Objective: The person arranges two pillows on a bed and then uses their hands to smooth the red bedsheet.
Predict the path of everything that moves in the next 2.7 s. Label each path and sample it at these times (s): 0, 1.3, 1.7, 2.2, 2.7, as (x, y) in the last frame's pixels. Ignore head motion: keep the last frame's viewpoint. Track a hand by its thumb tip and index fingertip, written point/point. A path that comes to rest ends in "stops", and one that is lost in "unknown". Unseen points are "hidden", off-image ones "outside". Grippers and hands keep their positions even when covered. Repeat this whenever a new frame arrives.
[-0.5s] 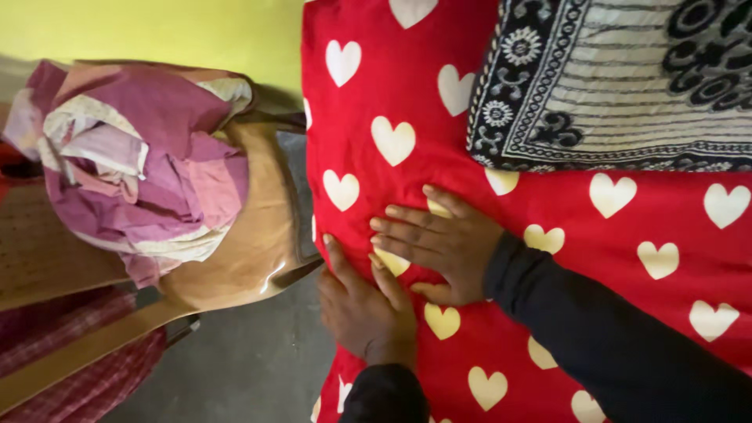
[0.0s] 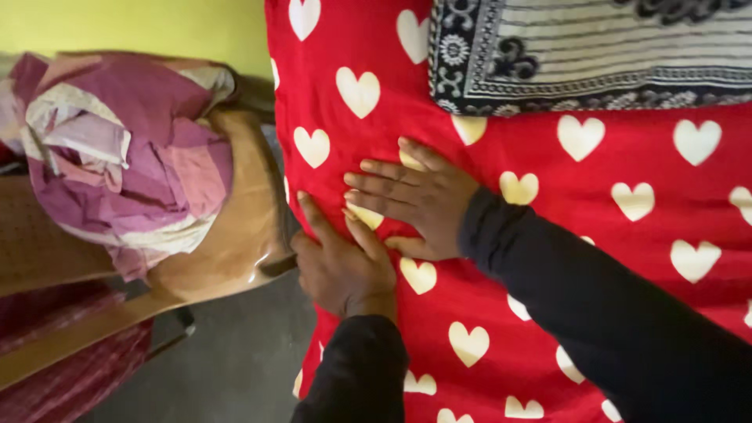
red bedsheet with white hearts: (517, 258) (631, 386) outside outside outside
left hand: (352, 217)/(297, 199) (403, 180)/(342, 163) (352, 247)/(291, 226) (361, 242)/(293, 226) unknown
right hand: (389, 251)/(350, 196) (560, 313)/(617, 282) outside outside outside

